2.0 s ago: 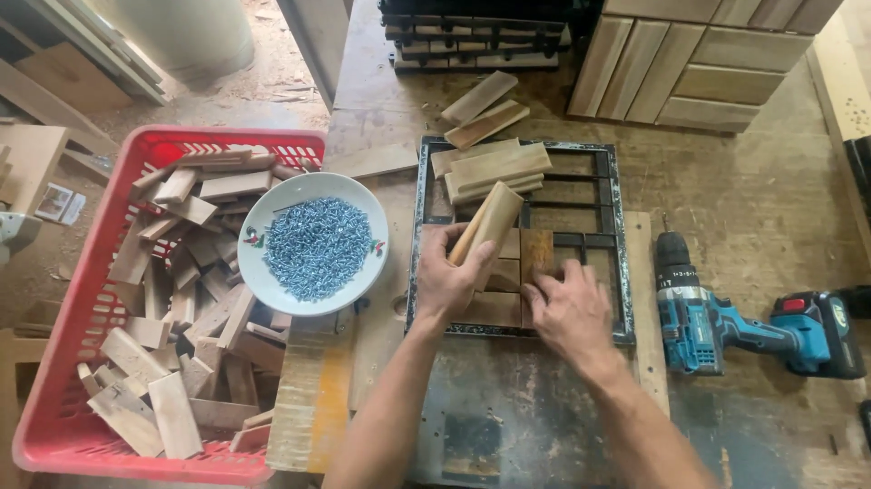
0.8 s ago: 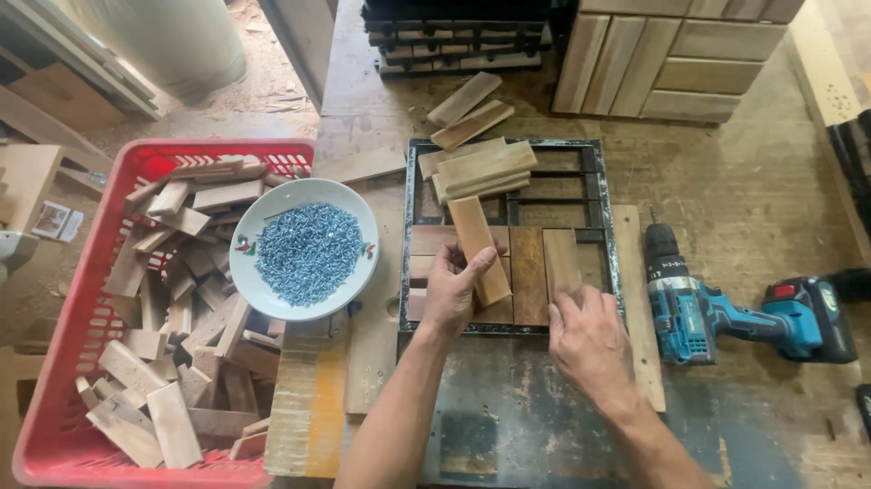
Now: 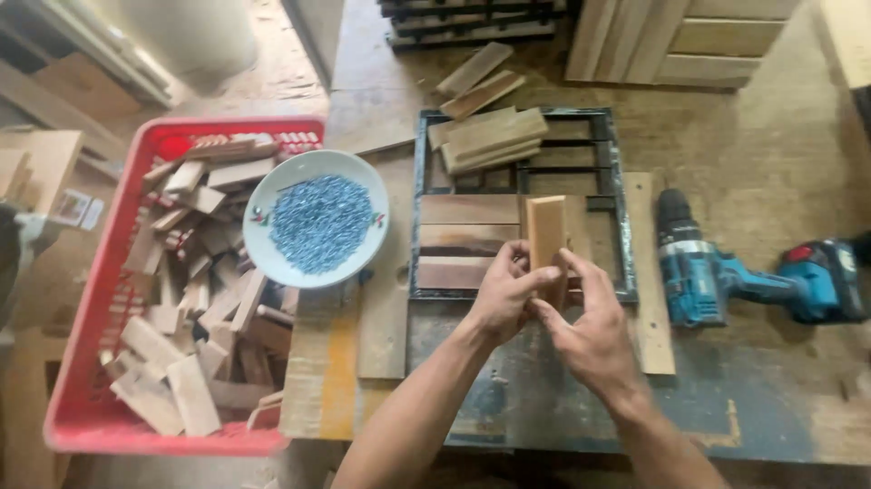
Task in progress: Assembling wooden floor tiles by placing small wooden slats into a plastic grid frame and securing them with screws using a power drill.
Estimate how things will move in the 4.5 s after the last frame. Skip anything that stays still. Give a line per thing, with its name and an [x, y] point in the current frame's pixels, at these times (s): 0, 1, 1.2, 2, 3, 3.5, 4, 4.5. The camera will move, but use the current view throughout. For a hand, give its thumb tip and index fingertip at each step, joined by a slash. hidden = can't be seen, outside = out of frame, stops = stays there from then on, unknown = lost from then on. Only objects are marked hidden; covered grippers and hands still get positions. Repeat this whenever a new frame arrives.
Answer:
black metal jig frame: [521, 205] [521, 205] [521, 205] [521, 205] [520, 208] [523, 262] stops
reddish tan wooden slat: [547, 249] [642, 234] [614, 223] [617, 317] stops
bunch of wooden slats: [491, 140] [491, 140] [491, 140] [491, 140] [491, 140] [491, 140] [477, 200] [576, 175]
left hand: [563, 270]/[543, 249] [581, 293]/[568, 229] [574, 303]/[557, 229] [574, 304]/[559, 224] [514, 229]/[474, 191] [510, 293]/[467, 250] [467, 241]/[468, 176] [484, 204]/[461, 179]
right hand: [537, 307]/[568, 254] [618, 285]/[637, 247] [597, 277]/[603, 256] [584, 283]/[598, 183] [554, 214]/[573, 181] [555, 275]/[574, 254] [503, 223]/[486, 180] [574, 200]/[599, 183]

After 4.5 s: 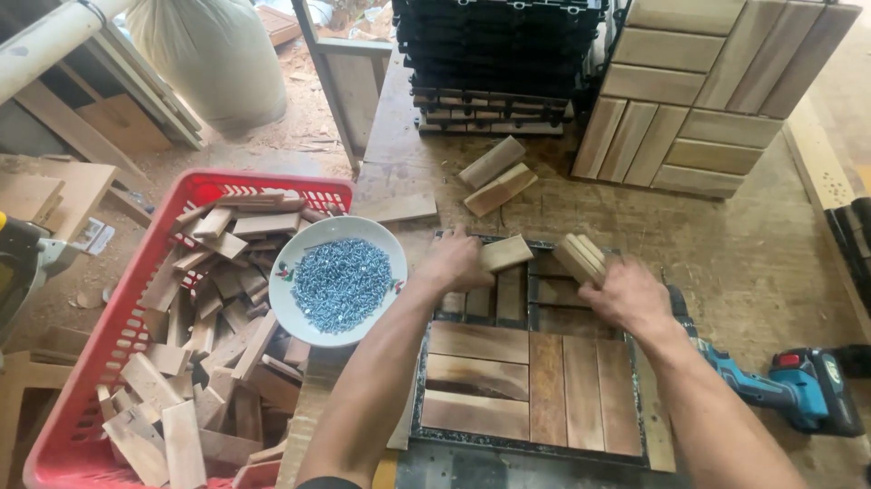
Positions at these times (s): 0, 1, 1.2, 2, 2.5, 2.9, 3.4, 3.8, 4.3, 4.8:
bunch of wooden slats: [582, 259] [591, 255] [571, 212] [448, 392] [438, 374] [441, 367] [453, 366] [458, 349] stops
grayish wooden slat: [491, 162] [473, 163] [477, 204] hidden hidden hidden hidden hidden hidden hidden
orange-streaked wooden slat: [499, 190] [486, 172] [490, 228] hidden hidden hidden hidden hidden hidden hidden
dark streaked wooden slat: hidden hidden hidden [536, 340] [513, 285] [513, 271] [510, 284] [519, 284] stops
light cream wooden slat: hidden hidden hidden hidden hidden hidden hidden [521, 330] [568, 321] [572, 321]
left hand: [495, 277]/[475, 250] [499, 207]/[469, 196] [498, 228]/[492, 217] [453, 399]/[463, 380] [445, 370]/[453, 359] [446, 370]/[453, 364] [479, 356]/[457, 346] [471, 336]/[461, 334] [464, 343]/[457, 345] [470, 341]/[462, 347]
right hand: [579, 282]/[603, 268] [585, 278]/[604, 258] [545, 235]/[571, 213] [541, 377]/[531, 337] [503, 301]/[525, 273] [488, 291]/[513, 280] [505, 316]/[517, 282] [532, 363]/[544, 319] [588, 338]/[561, 326] [553, 369]/[558, 320]

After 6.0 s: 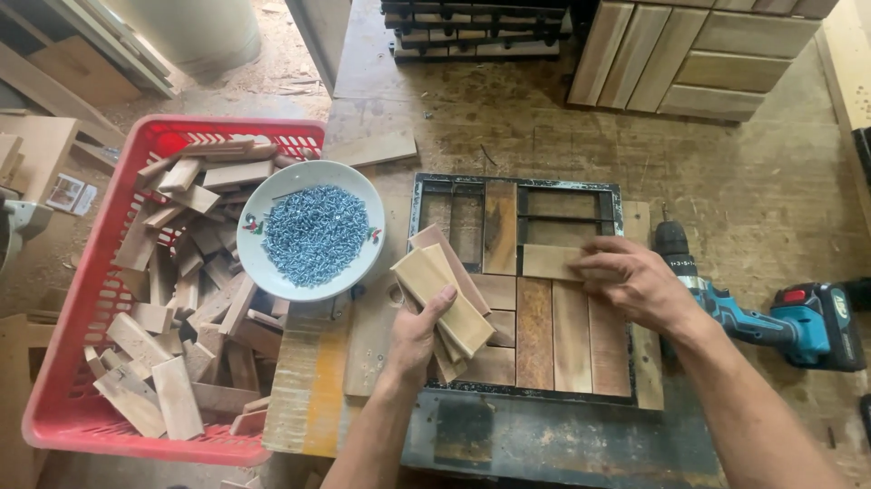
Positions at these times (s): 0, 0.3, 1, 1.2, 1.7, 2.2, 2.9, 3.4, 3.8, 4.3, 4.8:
bunch of wooden slats: [441, 299] [441, 297] [444, 300] [441, 295] [456, 295] [510, 281] [501, 288] stops
orange-streaked wooden slat: hidden hidden hidden hidden hidden hidden [509, 287] [513, 283] [516, 282] [513, 274] [568, 196]
light cream wooden slat: [568, 264] [562, 258] [562, 265] [563, 259] [582, 265] [590, 276] stops
tan wooden slat: hidden hidden hidden hidden hidden [563, 322] [583, 258] [593, 233] [601, 228] [607, 259] [607, 259]
left hand: [455, 286]/[446, 286] [454, 288]/[444, 287] [458, 289]/[447, 288] [455, 288]/[443, 285] [471, 286]/[457, 280] [522, 269]/[513, 262] [509, 273]/[505, 264] [512, 275]/[507, 267] [513, 272]/[510, 268] [490, 263]/[509, 256] [510, 273]/[504, 255]
right hand: [583, 282]/[572, 266] [552, 290]/[544, 264] [552, 269]/[545, 259] [551, 267]/[548, 261] [583, 258]/[578, 244] [532, 287]/[540, 259] [563, 268]/[583, 228] [557, 247]/[551, 239] [557, 250]/[557, 240] [511, 304]/[527, 259] [582, 185]/[562, 182]

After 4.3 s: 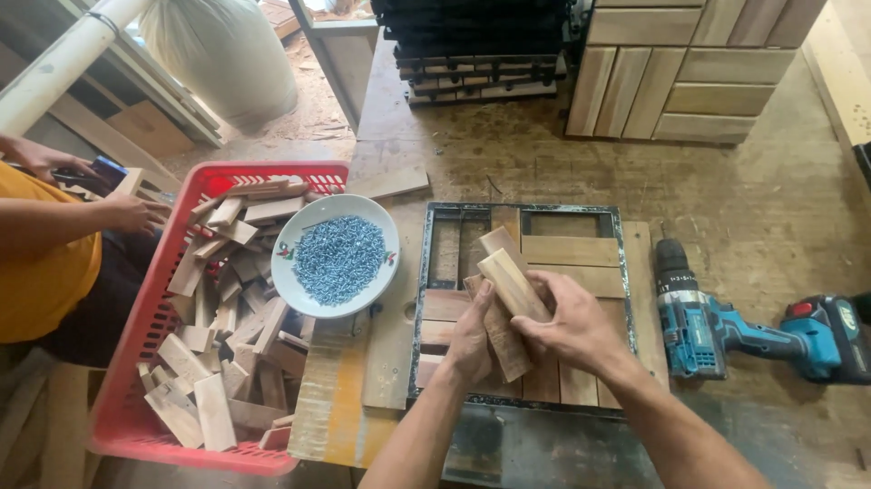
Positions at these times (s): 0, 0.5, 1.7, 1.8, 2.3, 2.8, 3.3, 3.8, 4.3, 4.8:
orange-streaked wooden slat: [514, 289] [567, 218] stops
brown wooden slat: hidden [500, 323] [503, 324] [502, 323] [491, 317] [458, 264] [516, 259] [477, 236] [475, 244] [480, 235]
pinkish wooden slat: hidden [520, 274] [522, 276] [520, 274] [536, 265] [550, 272] [498, 371] [498, 371] [498, 371] [518, 333]
left hand: [494, 280]/[514, 275] [513, 289]/[510, 275] [522, 293]/[512, 277] [520, 293]/[512, 279] [475, 275]/[505, 270] [471, 235]/[453, 215] [524, 247]/[519, 241] [475, 225]/[470, 234] [477, 252]/[457, 246] [520, 372]/[508, 326]
right hand: [514, 318]/[530, 277] [580, 209]/[563, 207] [546, 243]/[556, 218] [545, 242]/[551, 223] [542, 274]/[542, 264] [548, 296]/[572, 262] [535, 303]/[529, 267] [555, 313]/[548, 288] [542, 322]/[532, 292] [528, 345]/[515, 309]

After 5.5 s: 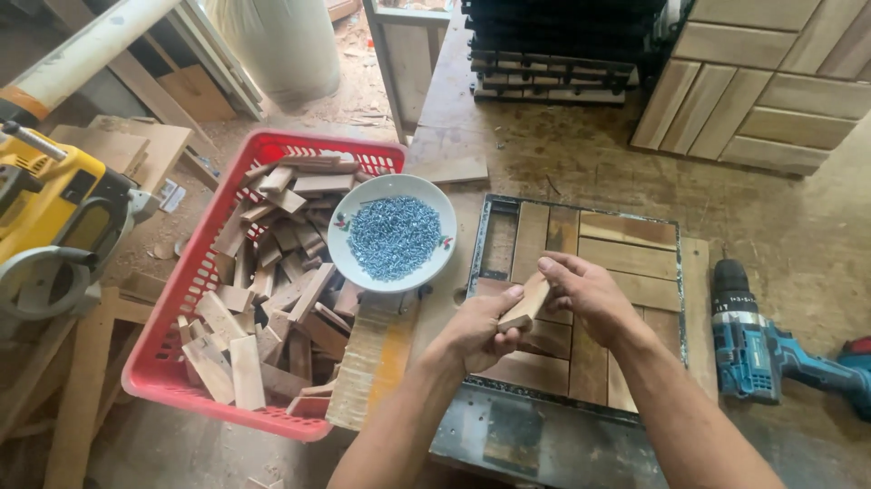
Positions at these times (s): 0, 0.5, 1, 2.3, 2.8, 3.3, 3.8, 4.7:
pinkish wooden slat: [528, 302] [520, 253] [498, 231] stops
left hand: [526, 284]/[526, 304] [456, 219]/[498, 239] [492, 225]/[489, 231] [599, 273]/[555, 222] [614, 270]/[585, 216] [604, 247]/[586, 206] [607, 247]/[600, 207] [626, 295]/[599, 244]
right hand: [539, 261]/[541, 255] [539, 281]/[541, 270] [491, 280]/[492, 246] [619, 224]/[632, 198] [610, 251]/[620, 224] [619, 246]/[627, 224] [615, 247]/[616, 232] [625, 232]/[652, 212]

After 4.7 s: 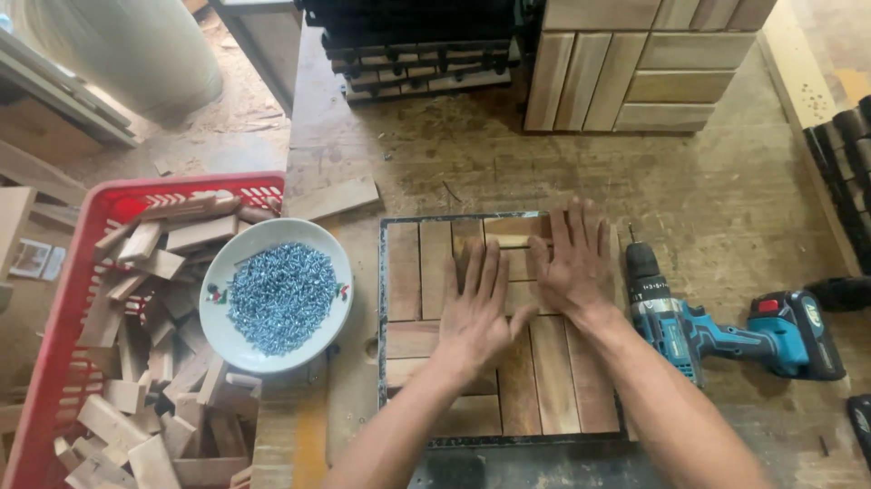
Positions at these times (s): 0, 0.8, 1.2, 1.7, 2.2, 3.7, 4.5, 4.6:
black plastic grid base: outside outside outside outside outside [494, 340] stops
left hand: [542, 311]/[507, 256] [496, 347]/[479, 290] outside outside outside [400, 321]/[368, 287] [443, 331]/[412, 287] [460, 343]/[426, 293]
right hand: [532, 237]/[557, 206] [496, 243]/[518, 205] outside outside [530, 33]/outside [604, 433]/[617, 383] [603, 426]/[614, 375] [603, 426]/[614, 376]

